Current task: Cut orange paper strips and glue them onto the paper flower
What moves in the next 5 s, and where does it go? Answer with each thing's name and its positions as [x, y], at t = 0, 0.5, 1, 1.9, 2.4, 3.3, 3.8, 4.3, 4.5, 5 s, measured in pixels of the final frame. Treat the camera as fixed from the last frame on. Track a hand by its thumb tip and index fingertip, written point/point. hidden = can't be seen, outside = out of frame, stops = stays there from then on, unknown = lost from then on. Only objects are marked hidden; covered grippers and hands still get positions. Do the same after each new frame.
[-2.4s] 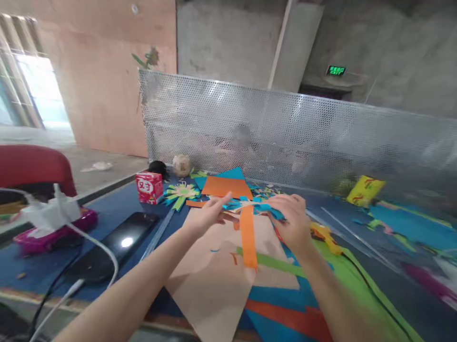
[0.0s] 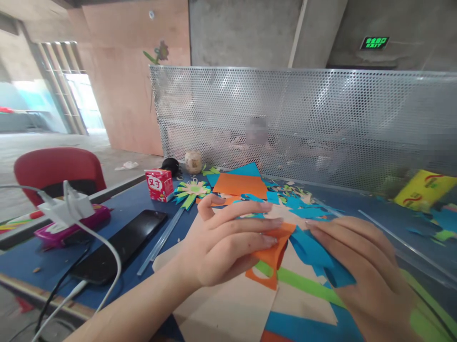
blue and peach paper flower: [289, 220] [284, 223] [284, 224] [280, 221] [283, 221] [259, 249] [258, 256] [262, 232] [271, 236] [275, 240]
looped orange paper strip: [275, 245] [267, 245] [265, 242] [264, 247] [264, 247] [252, 201] [247, 206] [254, 201] [255, 245] [253, 265]
left hand: [259, 247]/[274, 242] [262, 243]/[282, 234] [243, 233]/[253, 215] [258, 239]/[258, 238] [249, 244]/[261, 235] [254, 204]/[250, 186] [248, 203]/[245, 187] [255, 226]/[250, 177] [253, 246]/[256, 187] [261, 262]/[275, 238]
right hand: [326, 246]/[316, 230] [324, 275]/[314, 235] [328, 274]/[321, 239] unknown

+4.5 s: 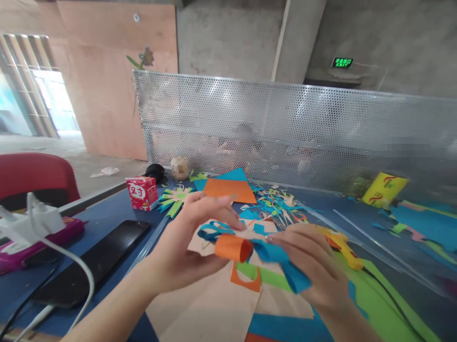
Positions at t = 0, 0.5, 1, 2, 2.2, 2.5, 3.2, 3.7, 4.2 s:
blue and peach paper flower: [250, 239] [254, 243] [250, 243] [243, 252] [243, 255] [244, 256] [242, 263] [242, 267] [245, 250]
looped orange paper strip: [233, 249] [232, 268] [228, 265] [231, 209] [231, 211] [230, 213] [228, 220] [227, 222] [230, 207]
left hand: [234, 250]/[232, 196] [241, 265]/[250, 242] [238, 258]/[236, 216] [228, 199]/[227, 185] [228, 201]/[229, 187] [228, 205]/[229, 190] [228, 214]/[227, 196] [228, 217]/[226, 199] [236, 227]/[231, 193]
right hand: [284, 253]/[273, 246] [289, 266]/[275, 252] [287, 263]/[271, 251] [263, 235]/[261, 238] [261, 236]/[260, 238] [261, 236]/[262, 239] [259, 240]/[262, 246] [259, 242]/[259, 246] [262, 233]/[262, 236]

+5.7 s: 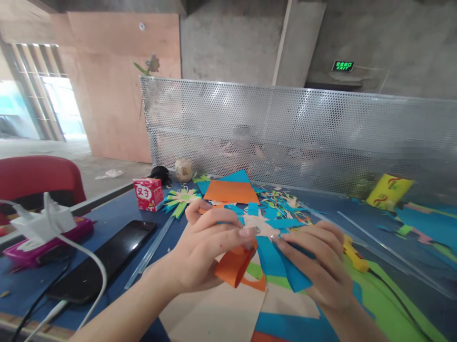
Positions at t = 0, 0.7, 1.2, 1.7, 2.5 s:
blue and peach paper flower: [260, 226] [249, 246] [248, 248] [243, 253] [260, 195]
looped orange paper strip: [234, 265] [240, 203] [239, 207] [235, 210] [283, 179]
left hand: [239, 248]/[259, 230] [235, 208]/[232, 196] [233, 201]/[236, 193] [232, 204]/[236, 191] [224, 204]/[222, 197]
right hand: [290, 249]/[278, 244] [266, 228]/[266, 232] [264, 231]/[264, 231] [261, 238]/[258, 231] [274, 204]/[277, 198]

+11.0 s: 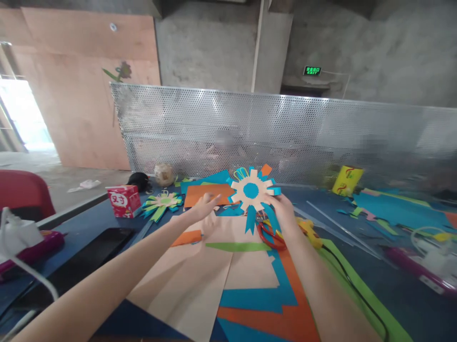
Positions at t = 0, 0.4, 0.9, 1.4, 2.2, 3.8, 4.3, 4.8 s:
blue and peach paper flower: [251, 191] [223, 197] [212, 202] [215, 209] [197, 194] [203, 208] [202, 198] [202, 197]
looped orange paper strip: [266, 170] [235, 170] [223, 176] [229, 183] [220, 208] [242, 227] [233, 201] [211, 168]
left hand: [219, 195]/[220, 197] [218, 202]/[209, 201] [206, 208]/[192, 211] [208, 213]/[198, 215] [181, 205]/[189, 204] [186, 216]/[191, 215] [185, 204]/[183, 202] [193, 201]/[188, 206]
right hand: [265, 194]/[265, 194] [242, 205]/[240, 199] [230, 213]/[229, 209] [246, 193]/[248, 187] [233, 212]/[225, 201] unknown

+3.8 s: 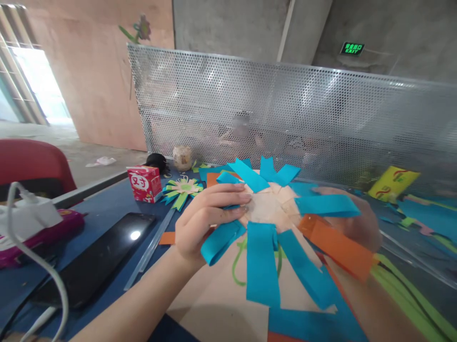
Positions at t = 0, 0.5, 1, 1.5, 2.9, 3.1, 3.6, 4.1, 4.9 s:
blue and peach paper flower: [268, 209] [255, 193] [241, 188] [255, 202] [252, 214] [265, 198] [278, 193] [278, 192] [219, 250]
looped orange paper strip: [337, 247] [309, 203] [255, 153] [274, 173] [261, 179] [282, 169] [287, 173] [281, 172] [186, 271]
flat orange paper strip: [169, 238] [169, 238] [169, 238] [169, 238] [169, 238] [169, 238] [203, 235] [212, 222] [220, 203]
left hand: [248, 219]/[253, 218] [234, 198]/[231, 196] [232, 193]/[222, 198] [248, 207]/[237, 207] [219, 187]/[222, 189] [227, 209]/[227, 204] [220, 231]/[227, 212] [218, 226]/[218, 209] [216, 177]/[224, 179]

